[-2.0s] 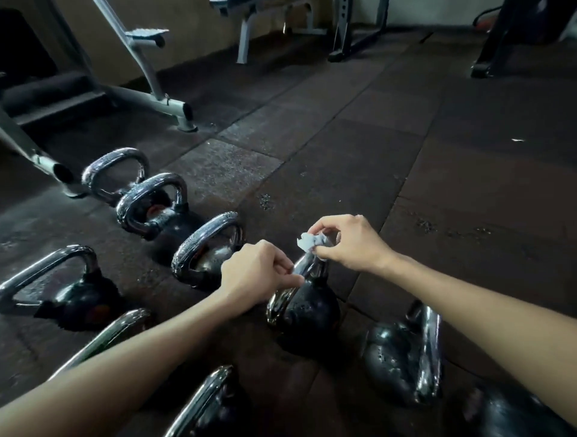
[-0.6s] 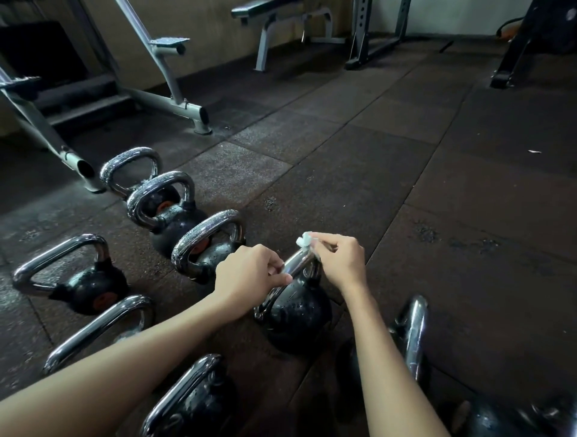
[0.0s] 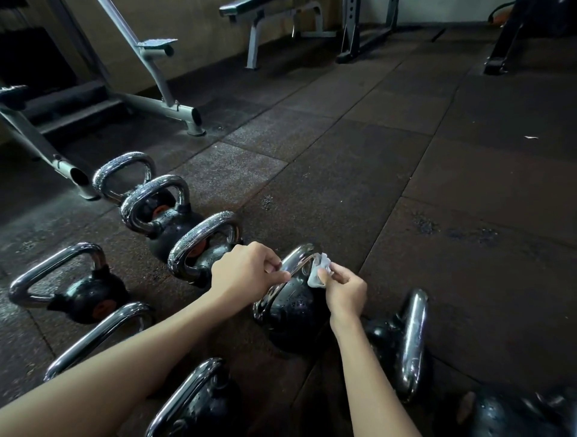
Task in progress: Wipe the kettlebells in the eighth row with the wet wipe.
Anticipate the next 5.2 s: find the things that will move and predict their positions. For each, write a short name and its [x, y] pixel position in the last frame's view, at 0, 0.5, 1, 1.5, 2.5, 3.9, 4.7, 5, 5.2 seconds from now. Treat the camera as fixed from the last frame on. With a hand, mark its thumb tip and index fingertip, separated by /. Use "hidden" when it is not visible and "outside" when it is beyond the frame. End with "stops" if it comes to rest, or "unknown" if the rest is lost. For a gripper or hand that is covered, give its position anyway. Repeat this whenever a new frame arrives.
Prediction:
white wet wipe: [319, 270] [321, 266] [314, 252] [285, 284] [276, 324] [251, 270] [317, 275] [336, 287] [342, 277]
black kettlebell with chrome handle: [293, 299] [293, 301] [294, 303] [287, 301] [291, 299] [284, 302] [312, 325] [315, 327] [311, 324]
left hand: [291, 271]/[277, 262] [291, 271]/[278, 264] [288, 274]/[282, 268] [281, 272]/[280, 265] [285, 270]/[282, 266] [251, 275]/[256, 260] [316, 283]/[319, 267] [335, 294]/[339, 278] [343, 288]/[344, 271]
right hand: [320, 269]/[326, 261] [319, 264]/[324, 257] [314, 253]/[321, 248] [280, 288]/[290, 284] [269, 327]/[279, 322] [252, 287]/[300, 259] [315, 346]/[335, 299] [319, 350]/[337, 301] [314, 342]/[333, 294]

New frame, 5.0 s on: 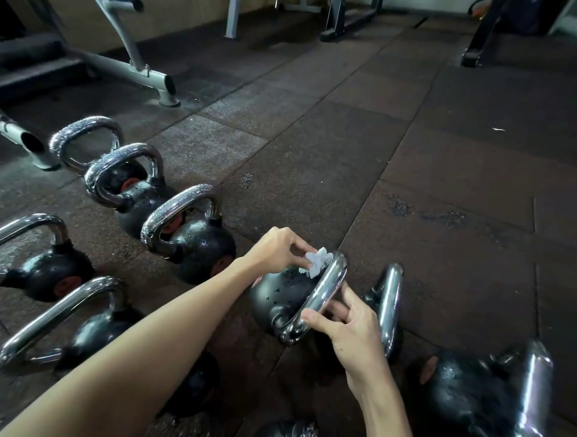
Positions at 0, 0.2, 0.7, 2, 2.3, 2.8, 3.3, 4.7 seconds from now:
white wet wipe: [316, 261] [323, 252] [309, 260] [277, 316] [286, 271] [326, 269] [335, 264] [318, 282]
black kettlebell with chrome handle: [296, 298] [293, 296] [288, 292] [299, 288] [293, 291] [311, 306] [308, 304] [306, 302]
left hand: [315, 269]/[320, 254] [323, 262]/[325, 246] [306, 267]/[313, 251] [273, 322]/[284, 303] [287, 281]/[290, 264] [321, 276]/[323, 262] [332, 267]/[333, 258] [316, 290]/[327, 280]
right hand: [299, 320]/[318, 273] [295, 312]/[315, 266] [288, 305]/[305, 258] [300, 302]/[310, 277] [293, 293]/[304, 269] [334, 287]/[332, 294] [335, 288]/[331, 308] [333, 277]/[324, 292]

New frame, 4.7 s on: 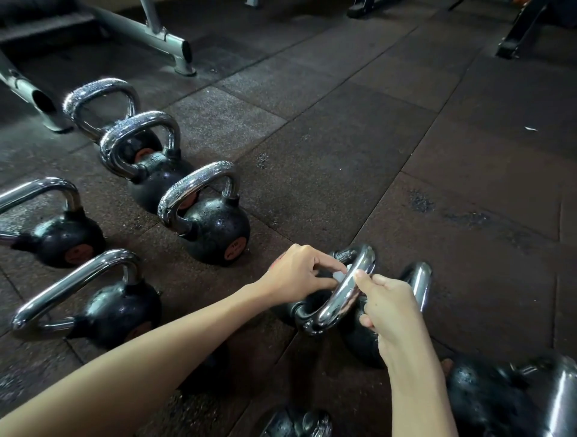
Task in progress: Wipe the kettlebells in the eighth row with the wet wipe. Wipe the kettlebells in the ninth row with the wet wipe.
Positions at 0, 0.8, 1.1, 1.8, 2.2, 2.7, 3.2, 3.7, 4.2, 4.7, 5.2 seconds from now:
white wet wipe: [342, 275] [325, 310] [317, 310] [274, 251] [236, 191] [305, 171] [286, 140] [208, 155] [191, 161] [199, 159] [201, 168]
black kettlebell with chrome handle: [323, 293] [326, 290] [322, 291] [300, 276] [289, 269] [284, 259] stops
left hand: [339, 283]/[351, 274] [320, 311]/[333, 301] [318, 311]/[333, 301] [275, 258]/[279, 243] [234, 199]/[234, 186] [301, 191]/[290, 181] [219, 167]/[224, 142] [180, 194]/[180, 182] [185, 197]/[186, 187] [181, 195]/[182, 185] [188, 192]/[173, 191]
right hand: [358, 271]/[347, 286] [367, 276]/[368, 301] [358, 275]/[356, 300] [327, 238]/[328, 262] [292, 214]/[306, 230] [301, 176]/[307, 156] [276, 135]/[288, 144] [203, 158]/[210, 146] [189, 165]/[190, 150] [194, 168]/[202, 150] [197, 175]/[209, 162]

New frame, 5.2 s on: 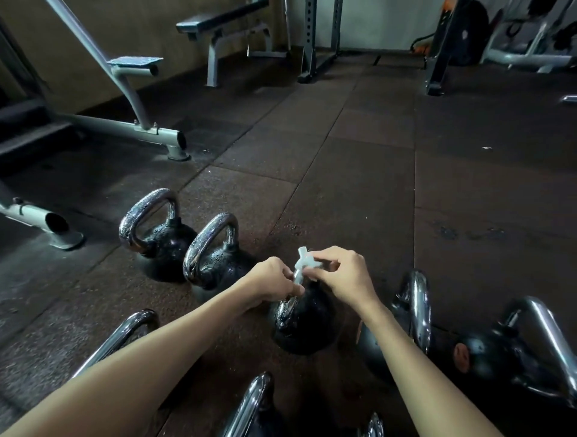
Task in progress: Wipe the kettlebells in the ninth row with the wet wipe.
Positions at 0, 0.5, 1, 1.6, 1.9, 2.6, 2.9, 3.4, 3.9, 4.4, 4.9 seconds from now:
white wet wipe: [306, 264] [292, 277] [303, 259] [300, 276] [306, 268] [317, 268] [314, 267] [304, 291] [304, 300] [301, 307] [306, 311]
black kettlebell with chrome handle: [303, 314] [299, 320] [297, 318] [284, 316] [290, 309] [305, 305] [303, 304] [300, 302] [301, 297] [303, 293] [301, 300]
left hand: [302, 291]/[291, 295] [283, 323]/[266, 327] [286, 327]/[276, 321] [271, 322]/[270, 317] [277, 308]/[267, 318] [303, 281]/[304, 282] [302, 279]/[299, 279] [302, 275]/[303, 289] [310, 258]/[297, 262] [316, 248]/[297, 254] [307, 274]/[302, 282]
right hand: [306, 272]/[310, 255] [292, 287]/[293, 269] [301, 264]/[302, 253] [296, 286]/[299, 274] [300, 277]/[304, 266] [311, 280]/[313, 268] [314, 274]/[317, 267] [302, 298]/[306, 288] [299, 309]/[303, 295] [297, 316]/[300, 308] [304, 321]/[306, 307]

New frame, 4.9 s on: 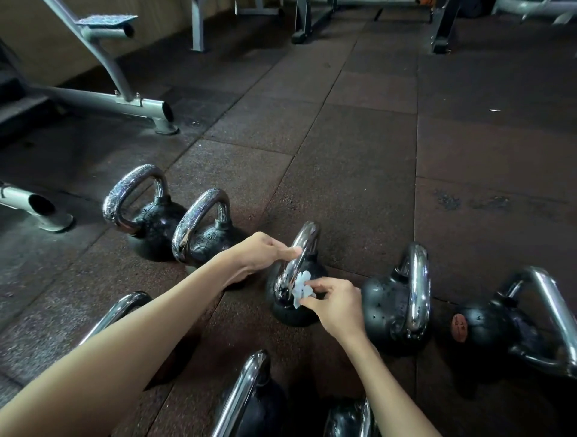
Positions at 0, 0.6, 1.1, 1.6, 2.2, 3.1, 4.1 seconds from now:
white wet wipe: [302, 288] [288, 243] [276, 256] [262, 284] [287, 267] [300, 273] [270, 263]
black kettlebell with chrome handle: [297, 278] [291, 286] [291, 286] [291, 286] [297, 278] [305, 267] [303, 277]
left hand: [302, 251]/[298, 259] [291, 270]/[292, 231] [275, 270]/[275, 252] [263, 292]/[269, 274] [283, 273]/[289, 256] [290, 274]/[297, 264] [272, 274]/[269, 260]
right hand: [300, 299]/[302, 284] [281, 258]/[288, 243] [278, 271]/[280, 254] [301, 265]/[284, 243] [316, 241]/[300, 226] [329, 225]/[315, 209] [340, 251]/[319, 229]

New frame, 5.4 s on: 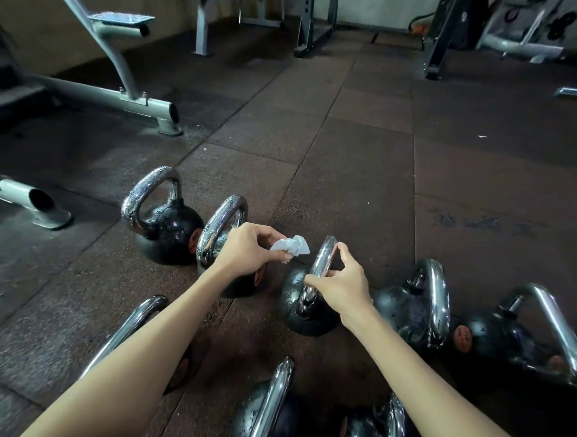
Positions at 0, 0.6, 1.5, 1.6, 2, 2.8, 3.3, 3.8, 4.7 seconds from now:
white wet wipe: [291, 246] [328, 256] [365, 259] [366, 272] [373, 261] [348, 315] [331, 320] [294, 259] [349, 267]
black kettlebell with chrome handle: [311, 290] [325, 295] [340, 300] [339, 300] [342, 300] [346, 294] [346, 294] [312, 288] [332, 295]
left hand: [291, 259]/[288, 245] [329, 265]/[326, 253] [364, 264]/[367, 261] [364, 275]/[366, 269] [372, 266]/[375, 260] [345, 325]/[349, 315] [329, 324]/[338, 312] [300, 265]/[295, 268] [352, 272]/[343, 285]
right hand: [302, 279]/[341, 241] [338, 303]/[364, 256] [364, 318]/[385, 268] [366, 316]/[385, 267] [366, 308]/[388, 262] [369, 301]/[388, 262] [369, 298]/[388, 262] [295, 282]/[325, 244] [348, 277]/[352, 259]

